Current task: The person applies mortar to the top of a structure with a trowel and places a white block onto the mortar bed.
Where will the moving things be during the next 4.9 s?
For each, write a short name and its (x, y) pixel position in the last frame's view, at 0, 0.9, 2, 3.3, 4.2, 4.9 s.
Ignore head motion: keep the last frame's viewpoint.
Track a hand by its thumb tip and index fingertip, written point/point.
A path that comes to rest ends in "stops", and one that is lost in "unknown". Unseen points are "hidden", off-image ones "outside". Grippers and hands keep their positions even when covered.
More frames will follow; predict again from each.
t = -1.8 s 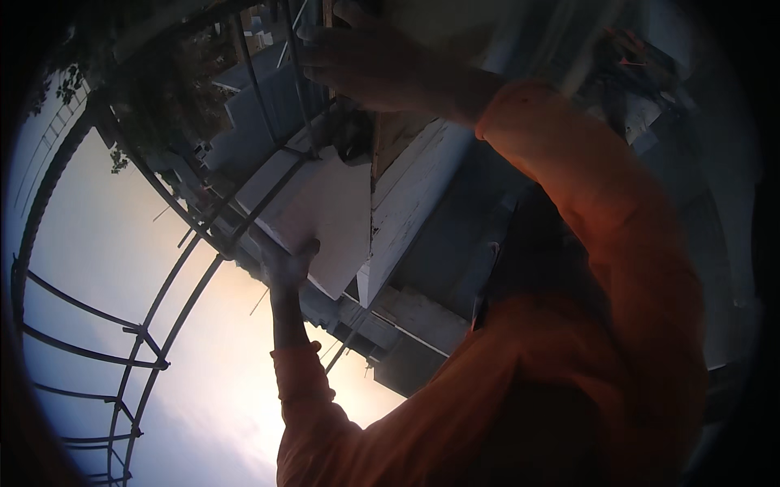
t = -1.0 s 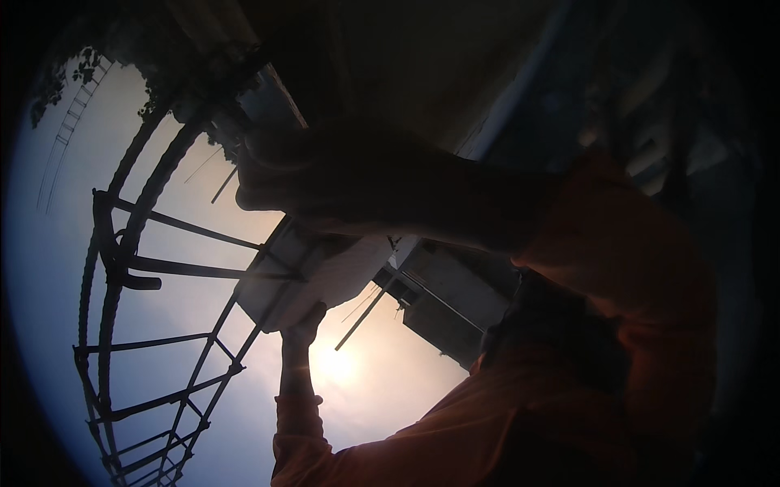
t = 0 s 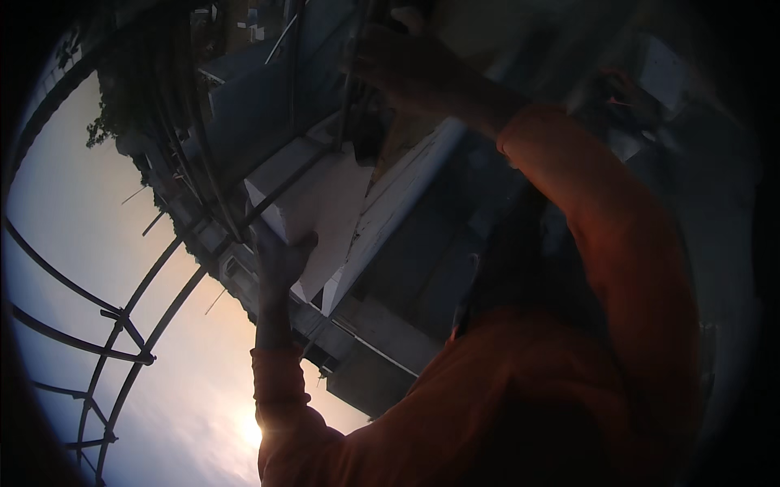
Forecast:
white block: (314, 209) (322, 222) (326, 205) (327, 199) (307, 212) (268, 275)
left hand: (311, 233)/(260, 199) (316, 267)/(280, 228) (319, 268)/(290, 233) (327, 262)/(295, 229) (318, 280)/(283, 255) (311, 297)/(294, 288)
right hand: (376, 98)/(358, 62) (310, 226)/(282, 209) (315, 231)/(296, 217) (322, 229)/(298, 209) (455, 218)/(455, 211) (512, 200)/(512, 185)

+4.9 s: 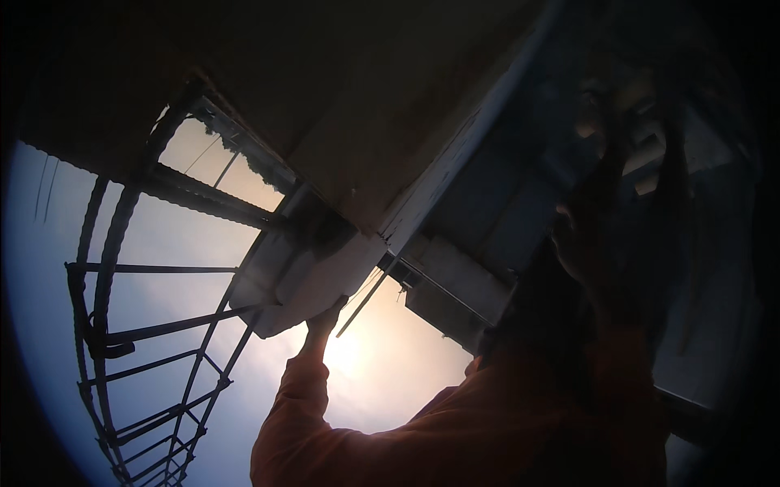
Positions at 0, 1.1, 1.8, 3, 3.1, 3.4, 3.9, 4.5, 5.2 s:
white block: (305, 278) (347, 225) (334, 238) (352, 243) (346, 237) (348, 235) (339, 258) (337, 258) (342, 240)
left hand: (346, 297)/(331, 286) (354, 282)/(313, 256) (354, 265)/(307, 242) (348, 255)/(355, 258) stops
right hand: (559, 228)/(563, 208) (597, 237)/(600, 212) (253, 390)/(232, 356) (311, 268)/(278, 250) (307, 273)/(273, 252) (308, 277)/(277, 255) (299, 276)/(269, 243) (297, 269)/(269, 249) (321, 260)/(273, 251)

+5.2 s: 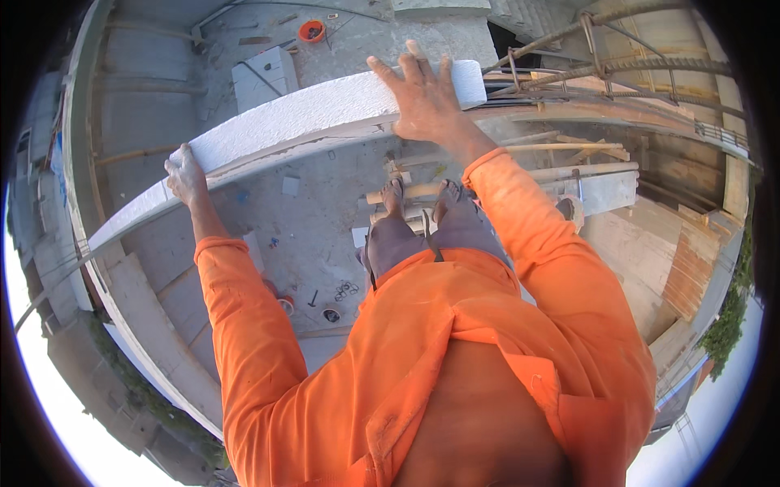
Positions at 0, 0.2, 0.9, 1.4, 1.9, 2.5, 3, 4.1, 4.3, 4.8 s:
white block: (327, 112) (320, 110) (376, 90) (318, 98) (374, 104) (374, 106) (392, 108) (320, 114) (310, 107) (315, 112)
left hand: (183, 145)/(165, 164) (183, 146)/(167, 165) (310, 68)/(295, 78) (310, 69)/(287, 69) (377, 104)/(377, 45) (378, 105)/(378, 47) (402, 106)/(399, 52) (210, 151)/(187, 154) (183, 159)/(168, 168) (183, 148)/(174, 165)
right hand: (401, 106)/(374, 59) (380, 106)/(361, 62) (380, 153)/(376, 129) (460, 235)/(458, 229) (452, 242)/(454, 235) (454, 240)/(454, 235) (462, 236)/(461, 234) (369, 142)/(358, 100) (359, 124)/(340, 70) (371, 120)/(357, 68)

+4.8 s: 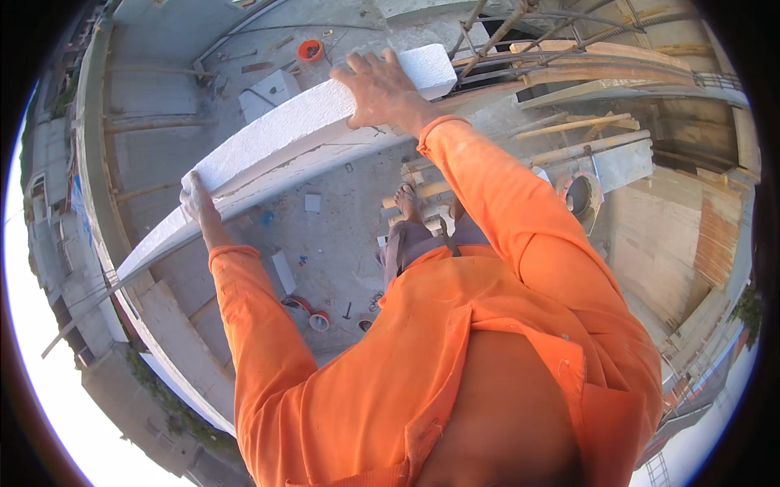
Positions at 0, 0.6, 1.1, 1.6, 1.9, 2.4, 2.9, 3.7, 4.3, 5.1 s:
white block: (311, 122) (296, 129) (292, 128) (293, 128) (291, 128) (281, 140) (289, 131) (279, 128) (279, 133) (307, 119)
left hand: (195, 169)/(189, 186) (200, 170)/(192, 185) (196, 178)/(199, 184) (198, 180)/(200, 186) (198, 176)/(200, 182) (160, 179)/(155, 193) (194, 148)/(207, 161) (194, 151)/(211, 166) (194, 153)/(213, 167) (199, 126)/(209, 140)
right hand: (358, 119)/(337, 74) (370, 116)/(348, 71) (371, 115)/(347, 73) (372, 115)/(347, 72) (372, 115)/(350, 73) (371, 117)/(350, 75) (371, 121)/(351, 78) (373, 128)/(350, 79) (369, 128)/(351, 80) (360, 126)/(338, 83)

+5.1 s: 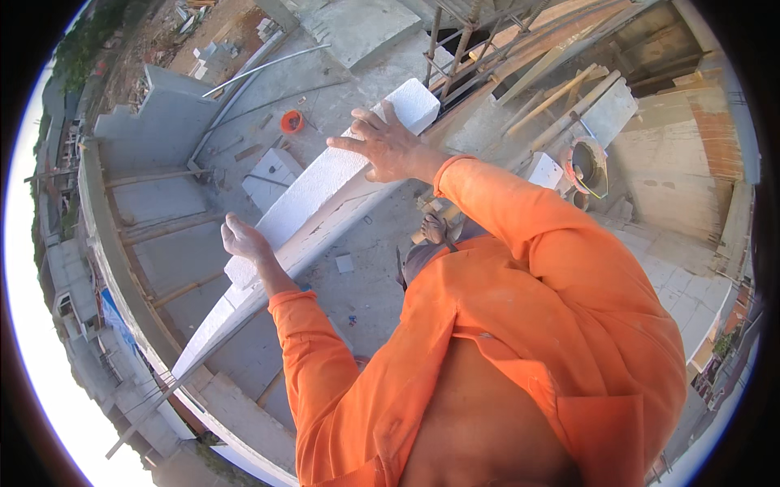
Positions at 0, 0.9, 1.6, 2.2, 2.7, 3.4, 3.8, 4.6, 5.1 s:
left hand: (225, 217)/(239, 227) (282, 155)/(280, 166) (313, 159)/(302, 165) (320, 163)/(305, 168) (322, 161)/(306, 166) (325, 162)/(311, 167) (325, 159)/(310, 164) stops
right hand: (371, 174)/(339, 143) (517, 233)/(513, 233) (528, 202)/(526, 202) (528, 202)/(526, 202) (530, 205)/(526, 201) (531, 192)/(531, 193) (531, 193)/(529, 192) (536, 202)/(530, 195) (535, 194)/(531, 191)

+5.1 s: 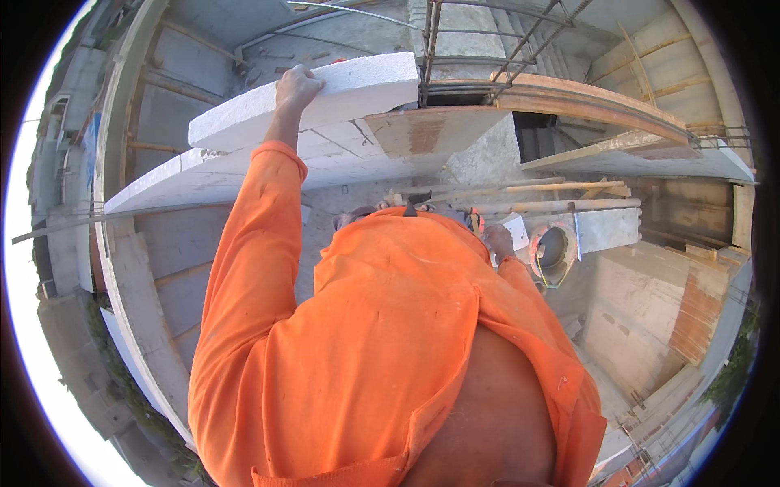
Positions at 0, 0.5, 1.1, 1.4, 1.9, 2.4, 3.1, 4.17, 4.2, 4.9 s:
left hand: (322, 83)/(310, 79) (323, 82)/(311, 78) (321, 83)/(308, 79) (318, 83)/(306, 80) (318, 76)/(304, 70) (318, 80)/(303, 73) (337, 214)/(328, 208) (336, 224)/(327, 223) (337, 224)/(328, 223) (336, 230)/(326, 232)
right hand: (484, 236)/(483, 233) (483, 235)/(482, 231) (481, 231)/(481, 231) (478, 243)/(478, 235) (476, 242)/(474, 238) (468, 242)/(464, 239) (476, 239)/(475, 240) (477, 240)/(475, 241) (477, 241)/(475, 242) (478, 239)/(477, 233)

